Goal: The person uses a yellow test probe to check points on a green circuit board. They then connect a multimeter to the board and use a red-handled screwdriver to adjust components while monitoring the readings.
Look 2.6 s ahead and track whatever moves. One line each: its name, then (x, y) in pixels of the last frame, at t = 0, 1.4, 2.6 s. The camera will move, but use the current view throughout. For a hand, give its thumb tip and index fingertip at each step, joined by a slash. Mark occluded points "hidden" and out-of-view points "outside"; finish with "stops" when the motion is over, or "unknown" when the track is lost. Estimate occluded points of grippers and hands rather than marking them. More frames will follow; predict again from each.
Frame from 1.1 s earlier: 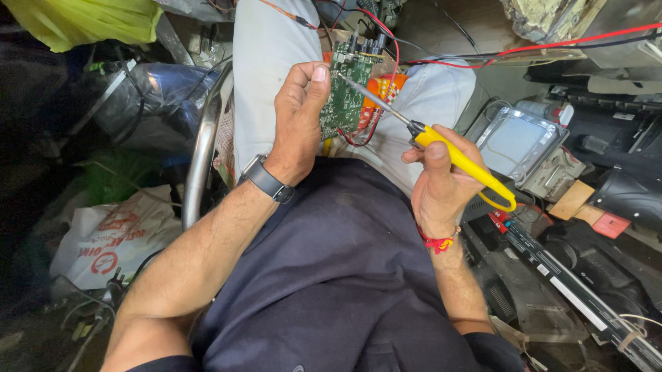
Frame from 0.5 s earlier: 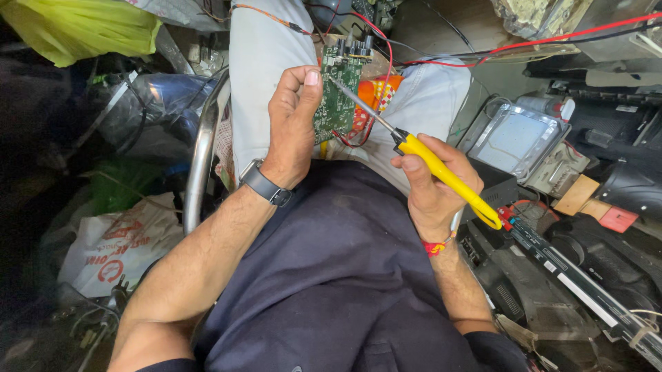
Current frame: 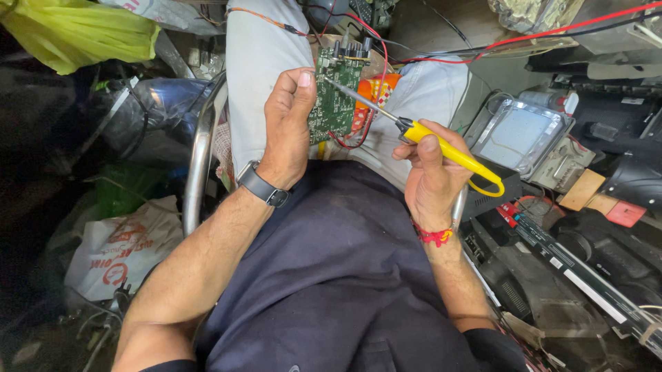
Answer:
yellow-handled soldering iron probe: (422, 134) hidden outside
left hand: (305, 76)/(323, 77) (287, 71)/(303, 58) unknown
right hand: (432, 142)/(426, 123) outside (583, 108)/(585, 110)

